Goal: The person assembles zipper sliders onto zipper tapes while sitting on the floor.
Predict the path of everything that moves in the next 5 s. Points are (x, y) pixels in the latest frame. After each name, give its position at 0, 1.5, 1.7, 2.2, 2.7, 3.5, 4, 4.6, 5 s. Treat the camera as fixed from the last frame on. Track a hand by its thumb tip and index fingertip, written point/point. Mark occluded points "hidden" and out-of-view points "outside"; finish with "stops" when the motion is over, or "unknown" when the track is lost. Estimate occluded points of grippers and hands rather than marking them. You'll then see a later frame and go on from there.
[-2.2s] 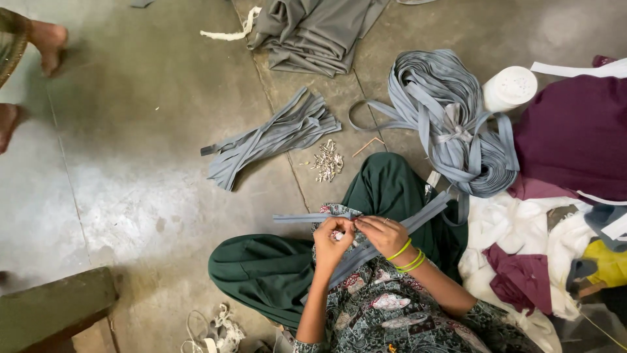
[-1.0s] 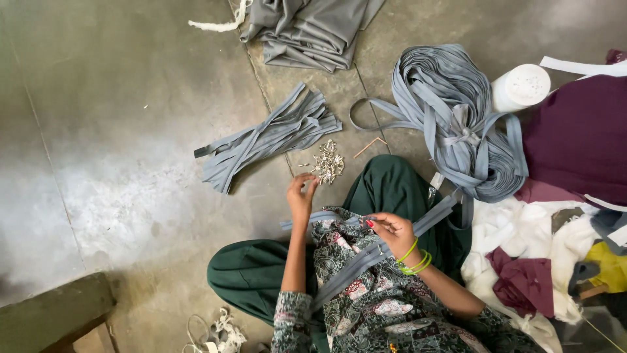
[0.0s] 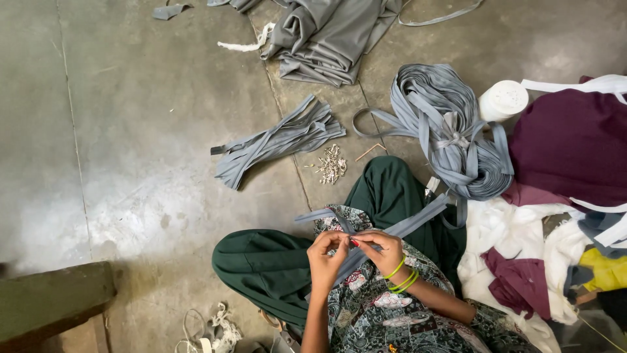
left hand: (346, 239)/(344, 235) (345, 242)/(347, 242) (341, 244)/(336, 239) (352, 251)/(346, 243) (353, 253)/(350, 243) (356, 245)/(350, 233) (356, 243)/(352, 243) (357, 249)/(353, 246) (357, 248)/(353, 246)

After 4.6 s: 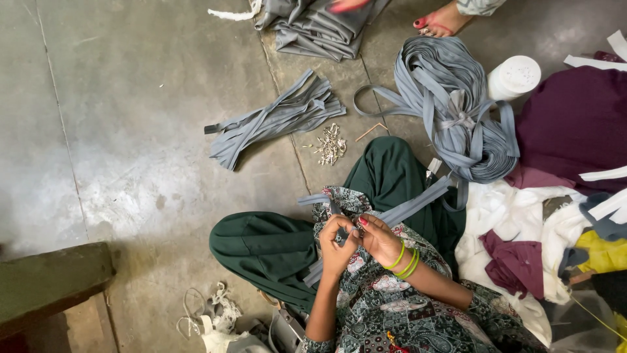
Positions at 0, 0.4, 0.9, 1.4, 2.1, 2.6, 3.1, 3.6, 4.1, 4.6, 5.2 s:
left hand: (355, 233)/(350, 231) (355, 233)/(350, 231) (356, 232)/(351, 230) (355, 229)/(353, 221) (357, 228)/(353, 227) (360, 230)/(354, 232) (357, 220)/(358, 219) (365, 234)/(363, 229) (363, 234)/(362, 230) (363, 232)/(362, 227) (363, 230)/(358, 217)
right hand: (367, 223)/(361, 219) (368, 223)/(363, 218) (368, 224)/(363, 220) (372, 219)/(364, 221) (370, 222)/(367, 220) (369, 226)/(369, 226) (372, 217)/(366, 214) (371, 232)/(367, 226) (368, 234)/(364, 227) (374, 228)/(368, 219) (386, 218)/(375, 215)

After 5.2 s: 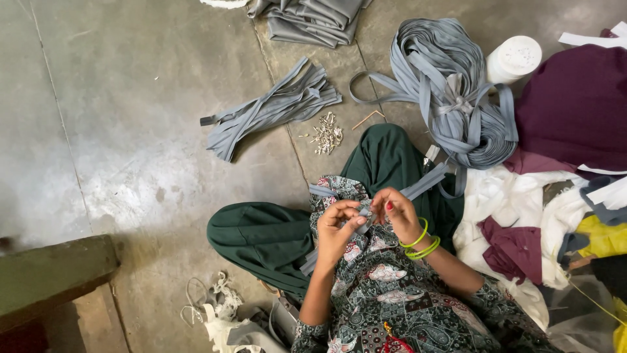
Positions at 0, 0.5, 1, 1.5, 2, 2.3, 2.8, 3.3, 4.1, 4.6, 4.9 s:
grey zipper tape: (337, 197) (337, 199) (340, 209) (348, 212) (346, 209) (344, 209) (342, 208) (344, 206) (378, 220) (379, 209) (370, 208)
small metal zipper slider: (364, 213) hidden hidden hidden (365, 241) (362, 243) (362, 243) (364, 253) (358, 240) hidden hidden
left hand: (362, 218)/(357, 205) (369, 227)/(365, 211) (367, 236)/(363, 234) (378, 262)/(368, 267) (357, 246)/(362, 256) (354, 248)/(359, 257) (352, 246)/(357, 256) (362, 254)/(358, 258) (360, 244)/(359, 243) (331, 262)/(332, 256) (300, 195)/(297, 186)
right hand: (385, 206)/(375, 202) (372, 217)/(380, 231) (376, 220)/(392, 226) (380, 249)/(397, 254) (367, 260)/(359, 219) (368, 250)/(365, 238) (365, 248)/(366, 238) (370, 258)/(374, 252) (484, 175)/(484, 180) (454, 162)/(449, 160) (444, 155)/(456, 146)

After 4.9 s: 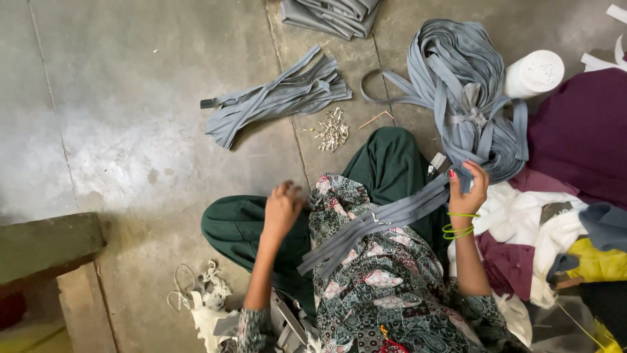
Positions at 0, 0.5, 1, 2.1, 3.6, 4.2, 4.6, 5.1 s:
grey zipper tape: hidden hidden (316, 161) (333, 203) (329, 191) (339, 195) (342, 185) (341, 182)
left hand: (302, 199)/(299, 189) (287, 137)/(286, 130) (314, 175)/(316, 170) (298, 189)/(298, 183) (358, 206)/(354, 203) (344, 173)/(347, 171) (323, 154)/(324, 151) (321, 155)/(321, 150)
right hand: (453, 172)/(466, 164) (441, 185)/(449, 180) (363, 192)/(347, 193) (359, 218)/(350, 219) (372, 209)/(365, 198) (373, 197)/(369, 185) (386, 193)/(384, 183) (381, 200)/(378, 189)

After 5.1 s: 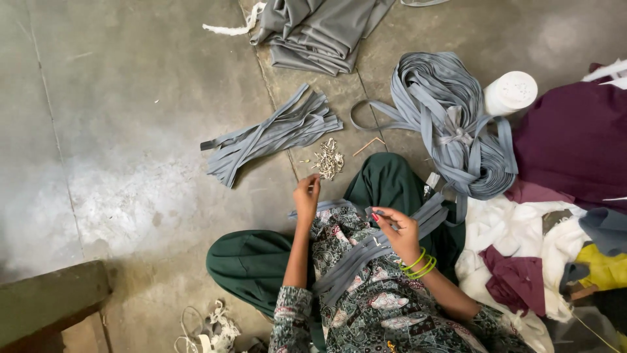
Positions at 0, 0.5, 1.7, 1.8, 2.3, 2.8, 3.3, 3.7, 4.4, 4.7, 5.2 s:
grey zipper tape: (338, 204) (331, 209) (330, 213) (330, 213) (332, 212) (329, 214) (330, 215) (331, 214) (338, 218) (346, 221) (383, 258)
small metal zipper slider: (318, 176) (343, 232) (351, 241) (351, 240) (354, 236) (354, 237) (354, 237) (356, 236) (357, 242) hidden hidden
left hand: (318, 180)/(317, 176) (341, 234)/(338, 226) (350, 244)/(347, 238) (350, 245)/(347, 239) (350, 238)/(347, 235) (354, 243)/(347, 242) (352, 238)/(350, 236) (353, 237)/(350, 235) (356, 244)/(348, 243) (368, 267)/(364, 268) (334, 271)/(333, 274)
right hand: (378, 218)/(374, 208) (358, 232)/(353, 224) (358, 239)/(355, 235) (359, 239)/(356, 234) (363, 232)/(356, 228) (362, 233)/(355, 232) (364, 230)/(359, 229) (365, 232)/(360, 231) (365, 237)/(367, 244) (363, 251)/(374, 257) (439, 238)/(451, 250)

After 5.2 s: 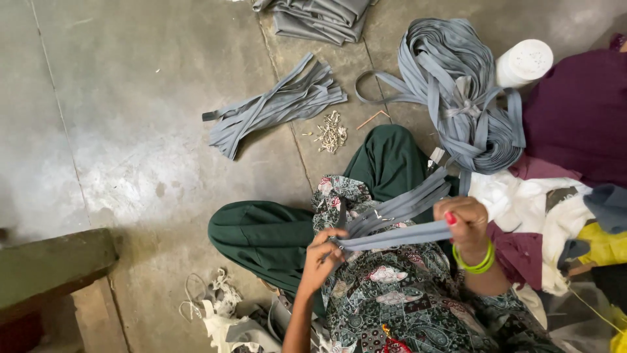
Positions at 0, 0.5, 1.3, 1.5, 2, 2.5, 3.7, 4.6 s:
grey zipper tape: (387, 239) (383, 219) (382, 231) (382, 231) hidden hidden hidden hidden
grey zipper tape: hidden hidden hidden (281, 131) (352, 194) (347, 198) (319, 195) (359, 165)
left hand: (337, 251)/(336, 254) (324, 269)/(322, 265) (278, 148)/(273, 134) (279, 143)/(277, 136) (343, 215)/(346, 208) (320, 215)/(321, 211) (350, 188)/(353, 185) (329, 145)/(329, 143)
right hand: (447, 219)/(458, 232) (448, 179)/(457, 192) (408, 185)/(419, 196) (409, 184)/(421, 196) (363, 180)/(351, 182) (376, 175)/(372, 170) (368, 195)/(366, 189) (391, 193)/(389, 188)

